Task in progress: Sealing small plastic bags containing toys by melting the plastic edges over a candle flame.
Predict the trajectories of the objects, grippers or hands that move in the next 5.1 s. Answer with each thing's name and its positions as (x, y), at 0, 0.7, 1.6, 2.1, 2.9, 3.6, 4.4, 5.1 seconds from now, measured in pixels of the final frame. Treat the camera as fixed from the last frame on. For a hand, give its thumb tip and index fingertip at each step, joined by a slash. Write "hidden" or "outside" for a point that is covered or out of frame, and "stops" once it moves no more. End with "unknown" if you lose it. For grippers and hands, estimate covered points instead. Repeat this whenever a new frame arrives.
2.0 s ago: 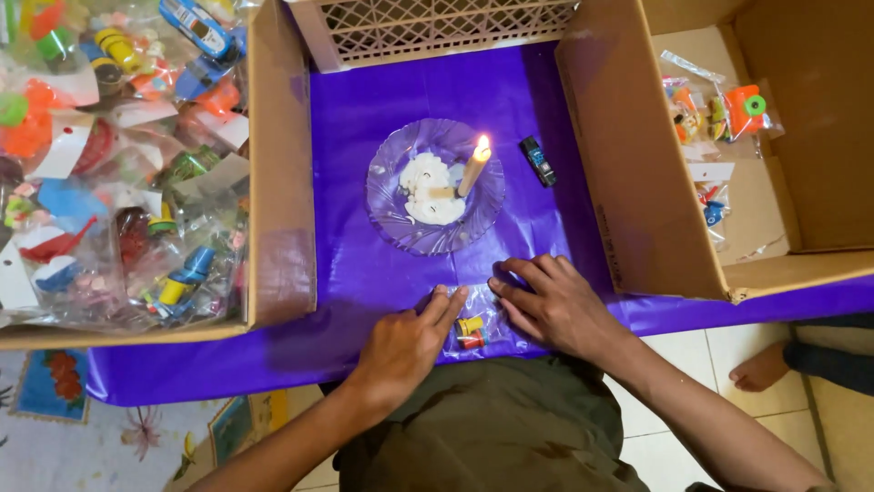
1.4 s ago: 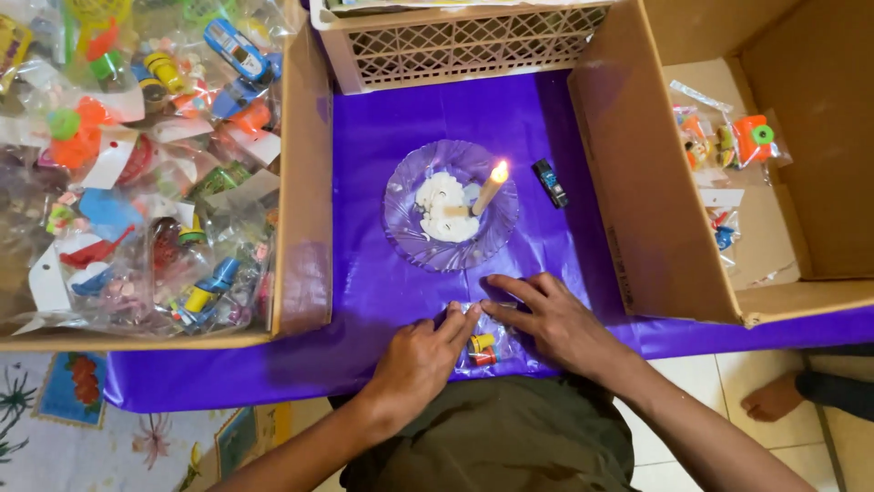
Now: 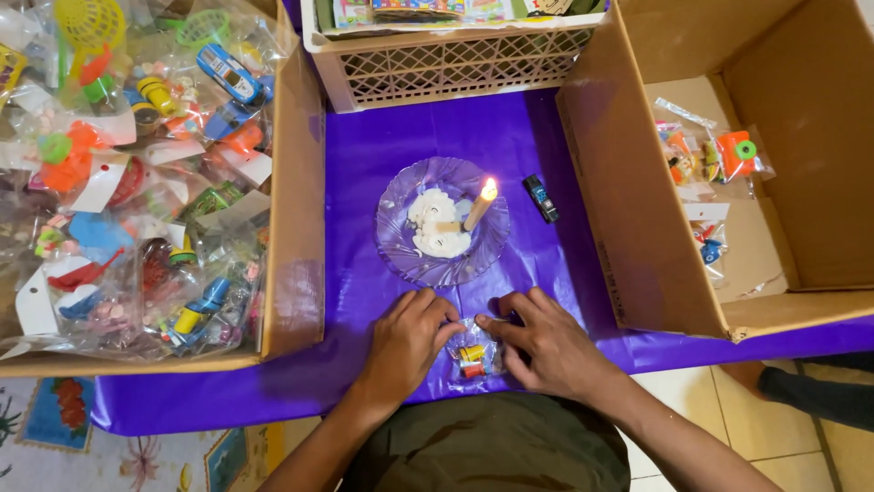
left hand: (463, 328)/(453, 323) (461, 328)/(458, 320) (455, 328)/(450, 326) (450, 321)/(449, 320) (441, 340)/(449, 335) (438, 343)/(465, 317) (421, 333)/(442, 328) (425, 338)/(438, 332)
right hand: (500, 344)/(483, 330) (469, 328)/(473, 322) (488, 320)/(488, 320) (494, 315)/(488, 312) (498, 323)/(490, 319) (484, 340)/(478, 321) (494, 329)/(489, 321) (505, 327)/(499, 319)

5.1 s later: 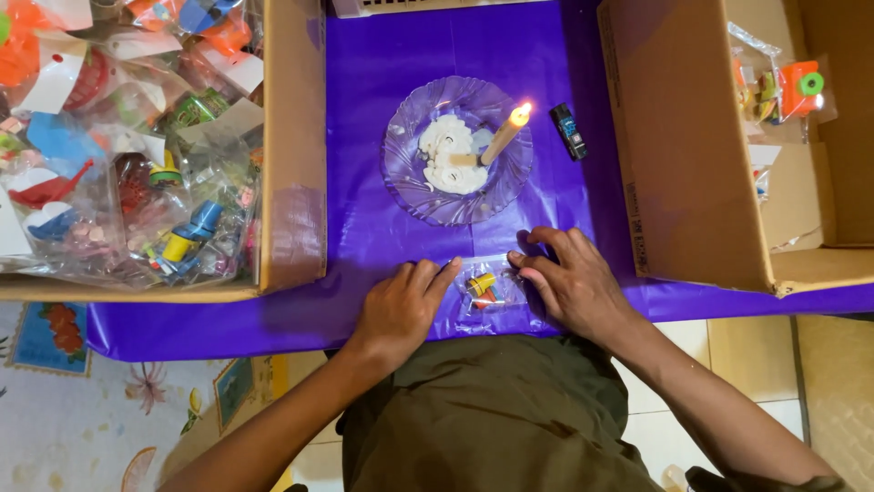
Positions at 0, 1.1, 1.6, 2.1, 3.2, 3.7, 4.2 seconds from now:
left hand: (437, 278)/(451, 273) (453, 274)/(477, 261) (437, 276)/(466, 262) (414, 271)/(445, 245) (474, 302)/(485, 267) (473, 297)/(483, 269) (458, 298)/(483, 270)
right hand: (524, 271)/(517, 262) (525, 273)/(524, 269) (525, 275)/(519, 268) (526, 278)/(520, 269) (504, 284)/(494, 264) (521, 274)/(509, 263) (503, 260)/(505, 254)

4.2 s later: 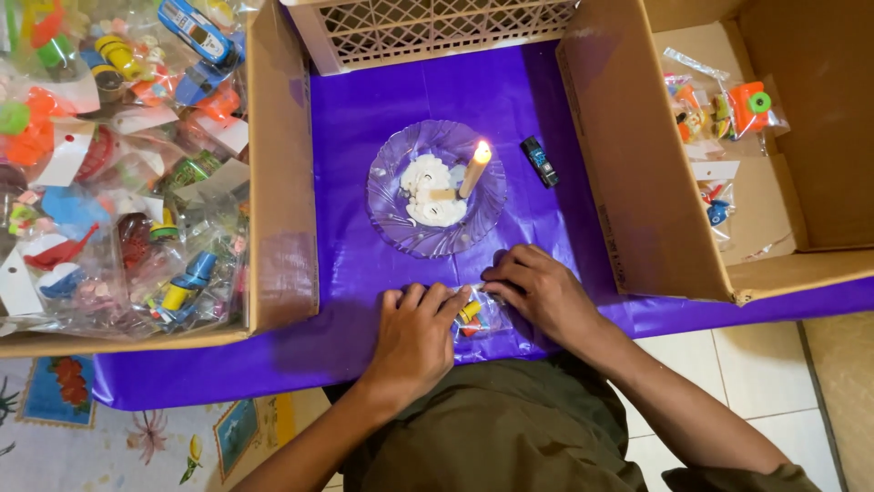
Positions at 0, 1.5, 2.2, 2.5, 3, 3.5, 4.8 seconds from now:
small clear plastic bag with yellow, red and blue toy: (474, 312) (460, 312) (464, 303) (464, 304) (463, 277) (458, 261) (456, 243)
left hand: (443, 326)/(466, 297) (483, 312)/(480, 303) (473, 296)/(469, 288) (471, 289)/(467, 284) (442, 264)/(438, 253) (423, 246)/(420, 238) (418, 230)/(419, 228)
right hand: (483, 286)/(485, 281) (491, 311)/(495, 299) (482, 291)/(486, 288) (487, 286)/(490, 288) (497, 257)/(499, 255) (497, 231)/(496, 231) (499, 214)/(496, 211)

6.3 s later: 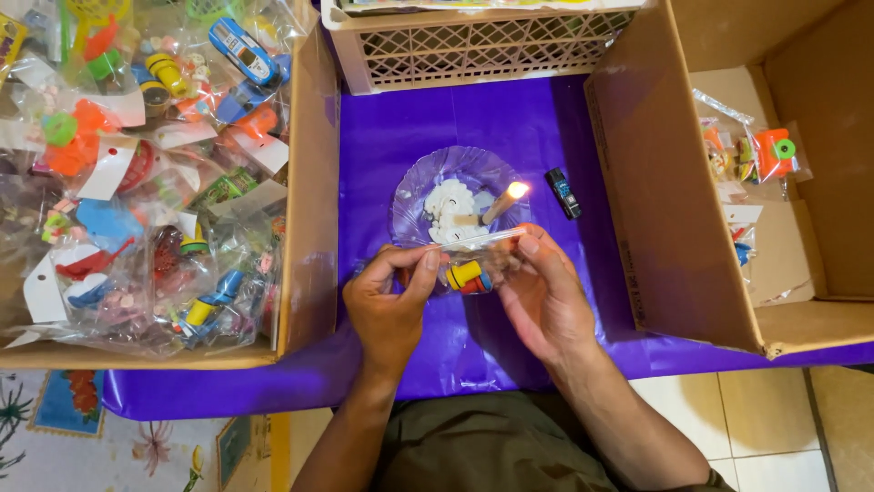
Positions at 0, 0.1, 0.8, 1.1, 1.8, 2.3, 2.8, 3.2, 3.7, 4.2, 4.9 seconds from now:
small clear plastic bag with yellow, red and blue toy: (472, 267) (474, 266) (471, 257) (466, 249) (465, 243) (477, 239) (468, 237) (483, 232) (483, 232) (482, 231) (507, 229)
left hand: (439, 252)/(438, 246) (442, 251)/(439, 246) (432, 236)/(435, 244) (425, 228)/(428, 239) (424, 219)/(427, 231) (434, 220)/(438, 224) (424, 217)/(427, 223) (441, 211)/(444, 217) (440, 211)/(443, 215) (439, 214)/(443, 216) (466, 206)/(470, 211)
right hand: (523, 240)/(517, 235) (523, 240)/(518, 233) (515, 224)/(514, 226) (508, 218)/(509, 224) (508, 207)/(507, 213) (523, 206)/(519, 210) (514, 206)/(513, 211) (531, 202)/(527, 206) (530, 201)/(528, 206) (528, 199)/(523, 205) (555, 200)/(553, 203)

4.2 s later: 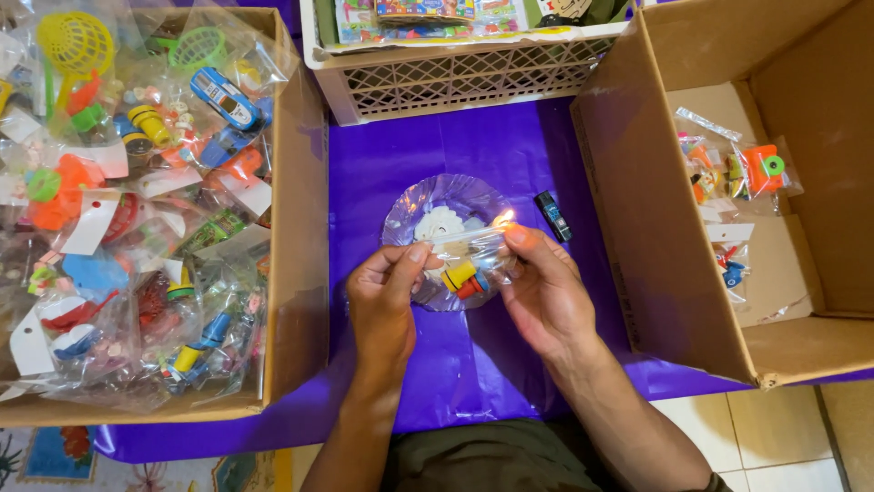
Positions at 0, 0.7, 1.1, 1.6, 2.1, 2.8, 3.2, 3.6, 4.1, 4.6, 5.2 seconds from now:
small clear plastic bag with yellow, red and blue toy: (467, 265) (492, 262) (500, 260) (475, 261) (493, 259) (514, 258) (499, 283) (488, 310) (488, 315) (500, 330) (500, 314)
left hand: (422, 250)/(428, 251) (449, 240)/(454, 244) (458, 238)/(465, 242) (430, 243)/(437, 245) (450, 236)/(457, 239) (472, 231)/(477, 241) (463, 261)/(467, 269) (452, 287)/(454, 290) (451, 291)/(455, 293) (473, 311)/(474, 309) (475, 294)/(478, 296)
right hand: (511, 232)/(507, 238) (539, 231)/(536, 235) (546, 231)/(546, 235) (520, 230)/(521, 237) (540, 230)/(539, 233) (563, 234)/(562, 237) (559, 265)/(548, 262) (540, 292)/(527, 276) (533, 305)/(524, 260) (511, 332)/(510, 284) (538, 299)/(525, 278)

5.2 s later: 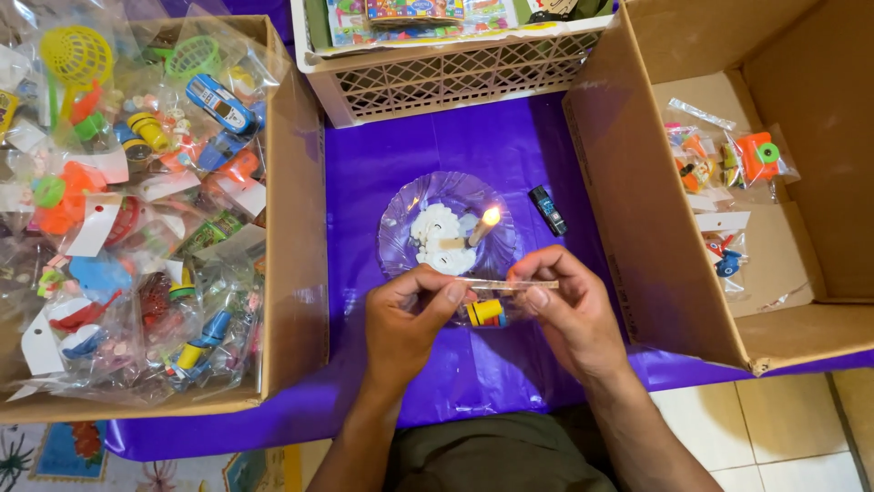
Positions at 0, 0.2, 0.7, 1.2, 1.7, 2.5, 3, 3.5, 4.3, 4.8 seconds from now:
small clear plastic bag with yellow, red and blue toy: (492, 303) (496, 295) (497, 269) (494, 257) (490, 254) (513, 263) (528, 265) (513, 263) (491, 285) (481, 305)
left hand: (465, 284)/(469, 286) (468, 275)/(469, 276) (464, 237)/(465, 241) (457, 216)/(460, 230) (453, 216)/(454, 232) (479, 223)/(477, 240) (499, 227)/(494, 247) (476, 222)/(476, 240) (457, 270)/(455, 256) (471, 292)/(463, 273)
right hand: (528, 288)/(517, 269) (531, 273)/(528, 281) (530, 247)/(525, 254) (516, 225)/(509, 233) (520, 224)/(514, 234) (547, 237)/(540, 244) (564, 244)/(555, 251) (547, 237)/(539, 244) (527, 266)/(524, 270) (507, 292)/(509, 294)

